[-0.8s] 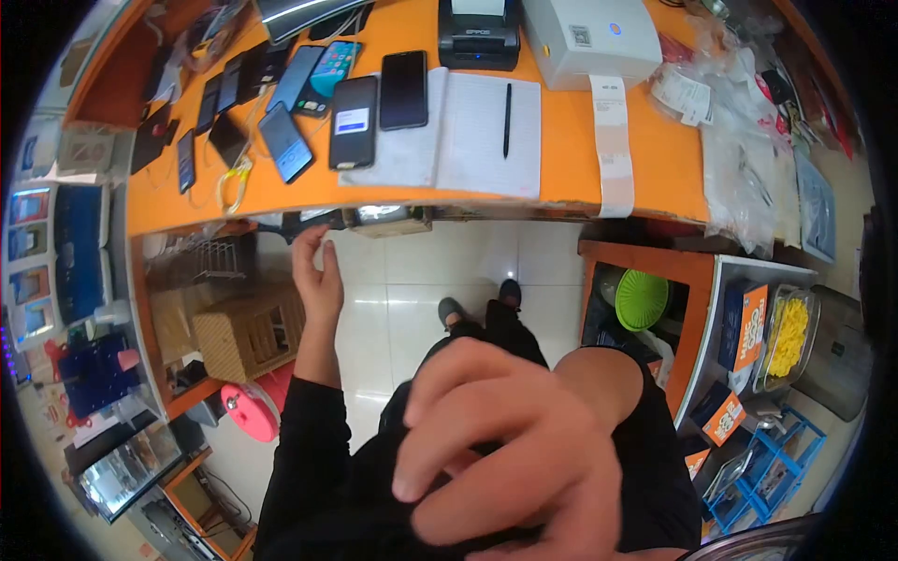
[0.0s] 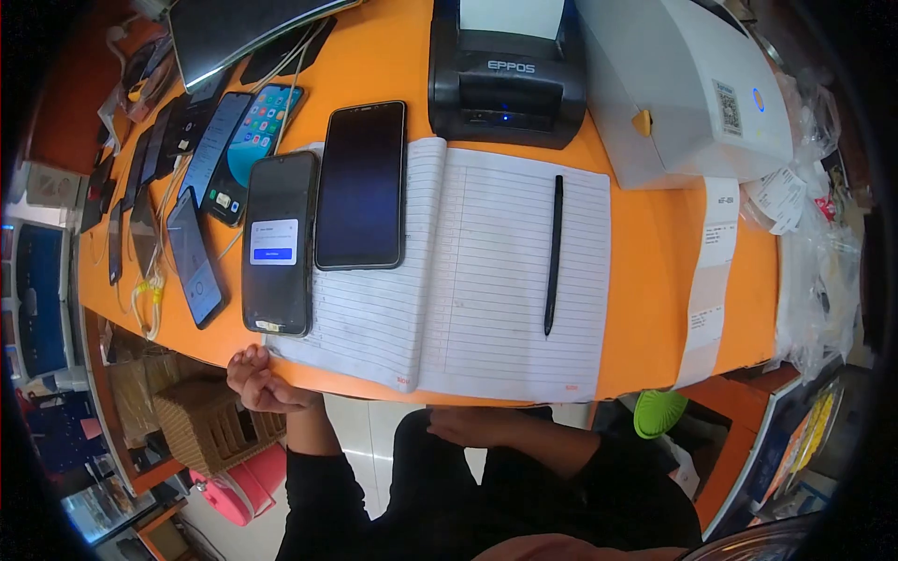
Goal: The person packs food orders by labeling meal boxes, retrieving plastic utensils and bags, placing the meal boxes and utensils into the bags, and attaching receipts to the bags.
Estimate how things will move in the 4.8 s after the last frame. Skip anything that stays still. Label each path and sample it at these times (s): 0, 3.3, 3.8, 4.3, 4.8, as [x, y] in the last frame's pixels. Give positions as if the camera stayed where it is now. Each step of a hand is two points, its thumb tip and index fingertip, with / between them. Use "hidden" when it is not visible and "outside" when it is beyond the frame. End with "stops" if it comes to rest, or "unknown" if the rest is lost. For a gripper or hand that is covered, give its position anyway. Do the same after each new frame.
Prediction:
large clear bag of black utensils: hidden [529, 241] [532, 277] [553, 313] [554, 311]
left hand: [272, 377]/[266, 369] [221, 313]/[215, 308] [181, 291]/[177, 292] [198, 308]/[194, 295] [217, 341]/[217, 316]
right hand: [431, 434]/[444, 429] [551, 271]/[552, 275] [545, 236]/[550, 229] [502, 323]/[502, 317] [593, 326]/[585, 315]

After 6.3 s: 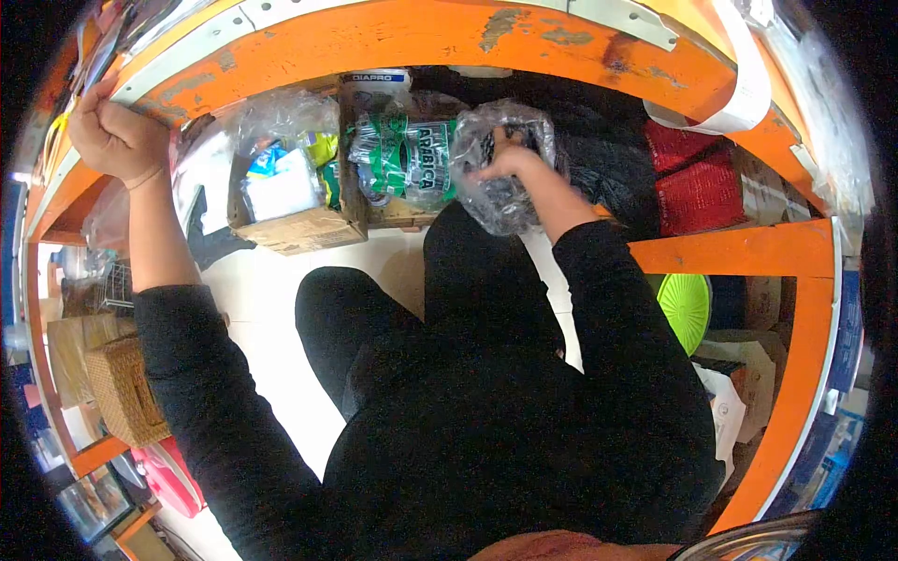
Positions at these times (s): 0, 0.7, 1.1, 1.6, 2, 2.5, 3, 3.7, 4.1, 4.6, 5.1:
large clear bag of black utensils: [505, 165] [487, 165] [508, 181] [508, 181] [494, 164] [498, 164] stops
bundle of wrapped black spoons: hidden [523, 149] [568, 129] [379, 244] [343, 297] [321, 338] [320, 352] [372, 315] [335, 311] [385, 301] [371, 299]
left hand: [100, 101]/[113, 76] [103, 99]/[114, 77] [402, 221]/[342, 175] [405, 231]/[390, 199] [341, 265]/[340, 225] [307, 325]/[323, 282] [309, 314]/[324, 319] [327, 266]/[378, 249] [324, 269]/[344, 251] [399, 320]/[392, 259] [352, 281]/[357, 260]
right hand: [469, 179]/[497, 123] [514, 164]/[522, 139] [538, 164]/[556, 132] [411, 257]/[389, 204] [505, 133]/[495, 117] [469, 167]/[483, 152] [497, 142]/[510, 128] [470, 252]/[465, 230] [406, 287]/[408, 270] [379, 248]/[390, 209] [352, 286]/[372, 211]

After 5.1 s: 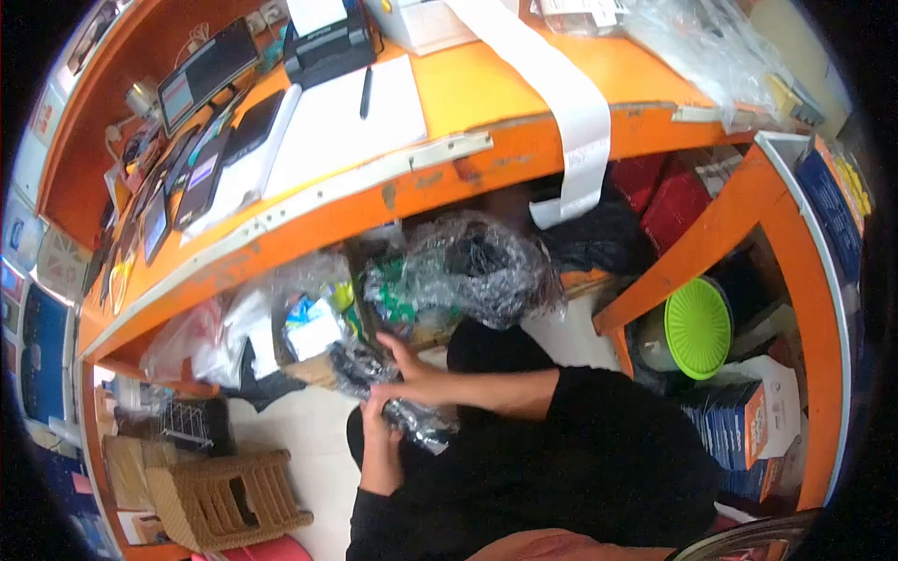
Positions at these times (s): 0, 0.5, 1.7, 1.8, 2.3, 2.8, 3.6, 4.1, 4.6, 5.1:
bundle of wrapped black spoons: [390, 396] [386, 370] hidden hidden hidden hidden [785, 48] stops
clear plastic carrier bag: [709, 49] [709, 49] [709, 49] [709, 49] [709, 49] [709, 49] [726, 10] [725, 13] [726, 14] outside
orange meal box: hidden hidden [848, 193] [848, 193] [848, 193] [848, 193] [848, 193] [847, 157] [837, 129] outside
left hand: [378, 388]/[381, 374] [384, 354]/[391, 344] unknown
right hand: [374, 389]/[381, 333] [394, 373]/[399, 355] unknown

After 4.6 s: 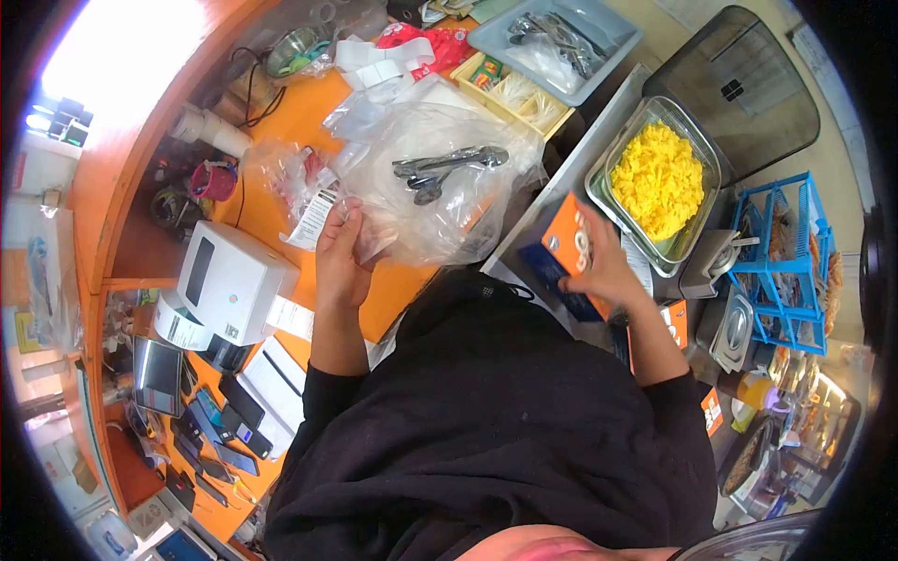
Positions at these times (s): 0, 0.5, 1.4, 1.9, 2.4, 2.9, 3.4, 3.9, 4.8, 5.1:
clear plastic carrier bag: [435, 189] [420, 213] [431, 188] [434, 204] [432, 199] [419, 196] [430, 195] [486, 219] [484, 214] [491, 213]
orange meal box: [564, 252] [409, 190] [574, 268] [580, 275] [580, 275] [580, 275] [580, 275] [603, 289] [538, 220] [575, 233]
few wrapped black plastic utensils: [432, 174] [432, 174] [432, 174] [432, 174] [432, 174] [432, 174] [432, 174] [479, 195] hidden hidden
wrapped black plastic spoon: [474, 156] [474, 156] [474, 156] [444, 162] [521, 68] [447, 156] hidden hidden hidden hidden
left hand: [354, 213]/[360, 202] [361, 248]/[353, 220] [351, 209]/[349, 201] [371, 237]/[358, 191] [349, 216]/[316, 177] [326, 213]/[311, 182] [342, 212]/[336, 183] [439, 186]/[473, 139] [441, 252]/[434, 231] [436, 239]/[427, 237]
right hand: [567, 283]/[582, 202] [399, 193]/[414, 160] [584, 304]/[566, 241] [474, 171]/[467, 161] [548, 91]/[544, 75] [476, 169]/[462, 153] [557, 153]/[549, 92] [588, 322]/[609, 248] [505, 192]/[511, 191] [550, 223]/[565, 213]

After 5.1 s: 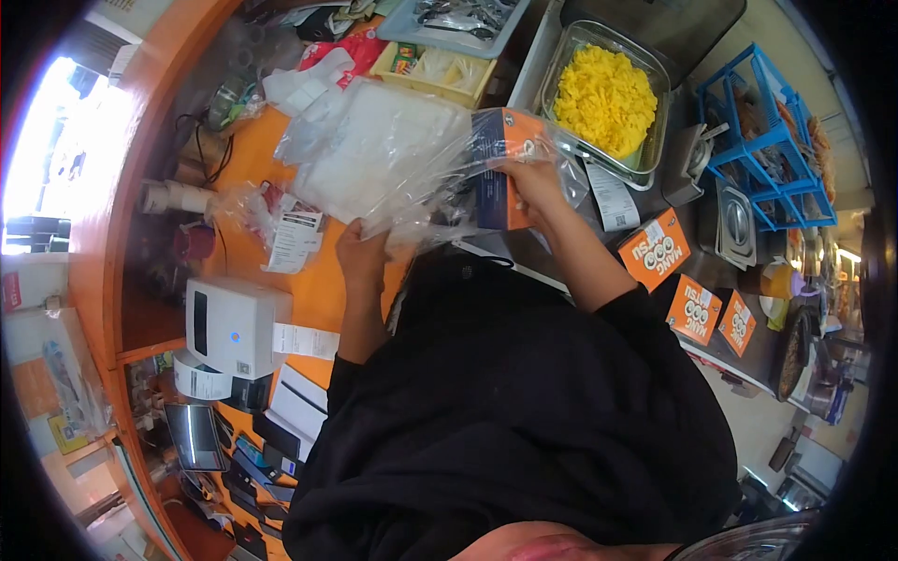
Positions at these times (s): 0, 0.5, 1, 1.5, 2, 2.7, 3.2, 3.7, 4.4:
clear plastic carrier bag: [442, 182] [495, 212] [534, 250] [558, 254] [607, 255] [602, 264] [610, 277] [615, 283] [592, 283]
orange meal box: [508, 165] [570, 170] [635, 206] [648, 226] [648, 226] [648, 226] [648, 226] hidden hidden
orange meal box: [652, 248] [652, 248] [652, 248] [639, 259] [593, 253] [547, 252] stops
orange meal box: [693, 309] [693, 309] [693, 309] [693, 309] [693, 309] [706, 320] [689, 271] [643, 219] [692, 282]
orange meal box: [737, 323] [737, 323] [737, 323] [737, 323] [737, 323] [737, 323] [737, 323] [737, 323] [719, 313]
few wrapped black plastic utensils: hidden [479, 222] [512, 254] [535, 259] hidden hidden hidden hidden hidden
left hand: [391, 220]/[382, 222] [416, 236]/[409, 232] [471, 271]/[469, 269] [492, 284]/[482, 285] [588, 297]/[581, 299] [513, 295]/[522, 286] [581, 283]/[553, 244] [594, 285]/[559, 243] [580, 251]/[557, 208]
right hand: [494, 169]/[510, 156] [538, 193]/[577, 133] [587, 265]/[576, 225] [681, 276]/[648, 239] [619, 284]/[593, 226] [685, 321]/[693, 267] [673, 303]/[697, 238] [599, 231]/[611, 183] [711, 342]/[743, 297]

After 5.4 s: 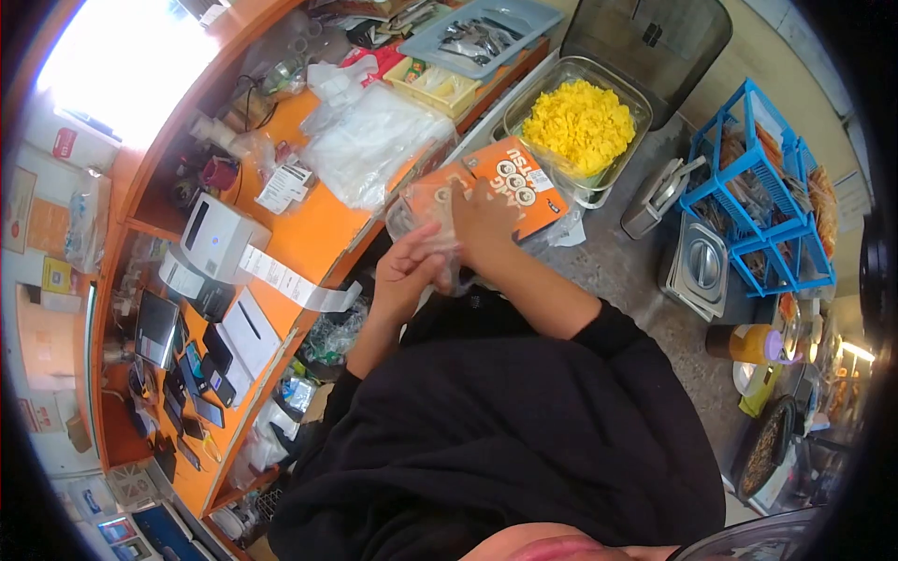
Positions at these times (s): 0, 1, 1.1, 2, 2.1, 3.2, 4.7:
clear plastic carrier bag: [456, 224] [496, 207] [496, 205] [482, 197] [482, 192] [470, 169] [451, 187]
orange meal box: [516, 185] [516, 185] [516, 185] [516, 185] [516, 185] [538, 182] [485, 167]
orange meal box: [442, 203] [438, 197] [438, 197] [438, 197] [438, 197] [440, 225] [424, 197]
left hand: [436, 262]/[435, 224] [538, 230]/[535, 228] [528, 212]/[534, 214] [475, 205]/[407, 106] [479, 214]/[395, 123] [436, 86]/[453, 108] [458, 171]/[469, 162]
right hand: [439, 239]/[463, 185] [600, 121]/[591, 140] [603, 118]/[596, 135] [462, 155]/[475, 117] [471, 138]/[486, 108] [557, 293]/[590, 291] [442, 83]/[446, 83]

